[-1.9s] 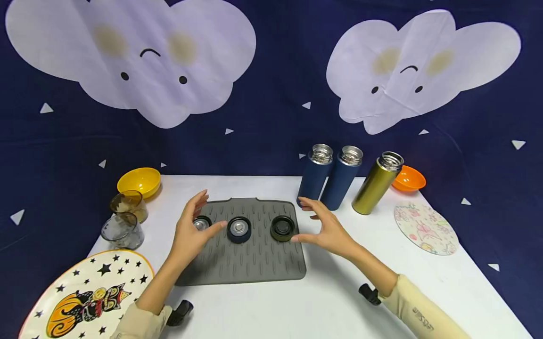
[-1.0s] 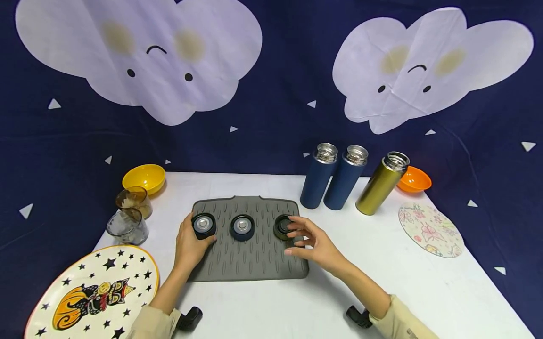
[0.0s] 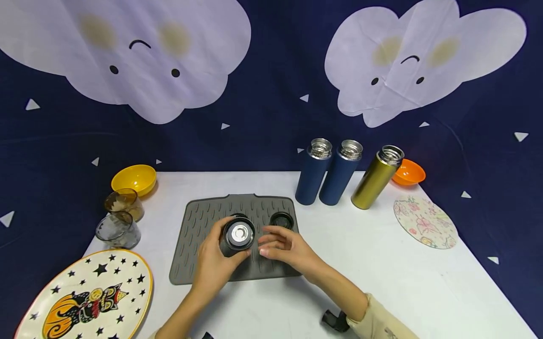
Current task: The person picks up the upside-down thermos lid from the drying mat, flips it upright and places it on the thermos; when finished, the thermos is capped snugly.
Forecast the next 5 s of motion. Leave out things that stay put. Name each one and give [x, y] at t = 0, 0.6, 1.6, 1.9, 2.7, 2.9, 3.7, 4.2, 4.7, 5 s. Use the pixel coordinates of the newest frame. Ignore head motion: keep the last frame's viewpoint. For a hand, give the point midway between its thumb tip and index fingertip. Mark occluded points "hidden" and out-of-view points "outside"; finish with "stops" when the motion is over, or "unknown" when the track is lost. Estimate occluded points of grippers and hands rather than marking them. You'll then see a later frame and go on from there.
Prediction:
blue thermos lid with silver top: [239, 234] [260, 250] [271, 256] [269, 257] [265, 254] [264, 253] [264, 251] [280, 237] [324, 186] [339, 188]
blue thermos bottle: [312, 172] [312, 172] [312, 172] [312, 172] [312, 172] [313, 172] [322, 197] [327, 219] stops
left hand: [242, 236] [263, 248] [272, 253] [279, 258] [274, 254] [274, 254] [273, 252] [288, 237] [332, 187] [345, 189]
right hand: [262, 240] [261, 246] [278, 255] [274, 271] [317, 180] [315, 175] [324, 197] [329, 218] [328, 207] [328, 209]

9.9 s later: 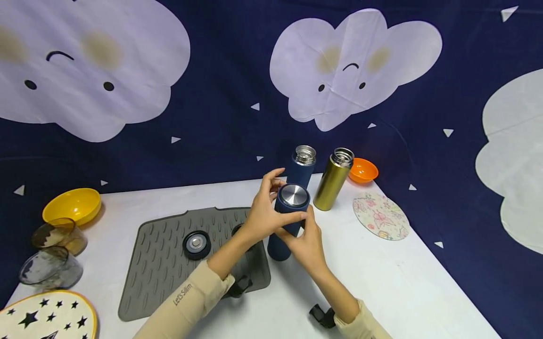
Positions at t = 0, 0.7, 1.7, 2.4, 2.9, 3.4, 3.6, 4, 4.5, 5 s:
blue thermos lid with silver top: [293, 199] [292, 200] [291, 202] [288, 213] [281, 200] [268, 152] stops
blue thermos lid with black top: [197, 245] [197, 245] [197, 245] [197, 245] [197, 245] [197, 245] [197, 245] [197, 243] [215, 247] [223, 257]
blue thermos bottle: [285, 231] [284, 231] [284, 232] [281, 240] [276, 226] [265, 183] stops
left hand: [293, 189] [298, 198] [299, 205] [301, 220] [278, 212] [190, 236] [185, 238] [199, 243] [220, 247] [227, 256]
right hand: [285, 215] [284, 215] [284, 216] [281, 225] [275, 213] [268, 164] [267, 166] [264, 188] [229, 244] [227, 257]

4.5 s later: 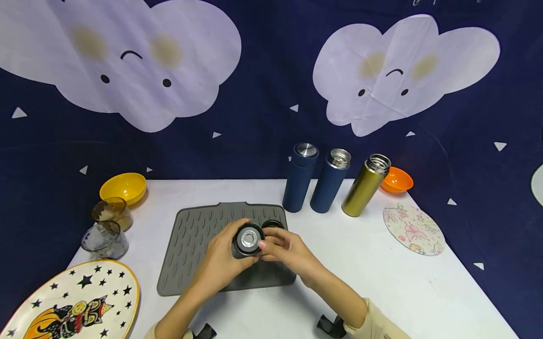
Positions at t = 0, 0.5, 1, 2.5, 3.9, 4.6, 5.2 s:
blue thermos lid with black top: [249, 239] [256, 249] [262, 248] [263, 260] [266, 253] [321, 202] [335, 208]
blue thermos bottle: [329, 182] [329, 182] [329, 182] [329, 182] [325, 225] [322, 237] [322, 240]
left hand: [253, 239] [259, 249] [259, 245] [271, 261] [275, 254] [328, 204] [343, 209]
right hand: [261, 238] [259, 250] [267, 251] [283, 242] [324, 220] [321, 232] [319, 235]

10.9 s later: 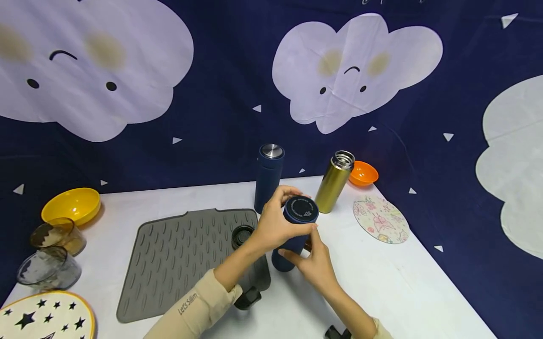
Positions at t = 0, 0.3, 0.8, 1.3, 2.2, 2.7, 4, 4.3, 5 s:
blue thermos lid with black top: [300, 211] [299, 210] [287, 227] [299, 206] [304, 155] stops
gold thermos lid: [243, 237] [243, 237] [243, 237] [243, 237] [243, 236] [239, 237] [240, 255] [240, 256] [235, 272]
blue thermos bottle: [290, 244] [289, 244] [283, 253] [289, 235] [295, 185] stops
left hand: [309, 210] [311, 211] [296, 241] [281, 218] [248, 238] [247, 238] [241, 248] [236, 250] [256, 273]
right hand: [290, 237] [289, 237] [283, 249] [289, 229] [297, 180] [298, 198] [256, 254] [257, 258] [254, 285]

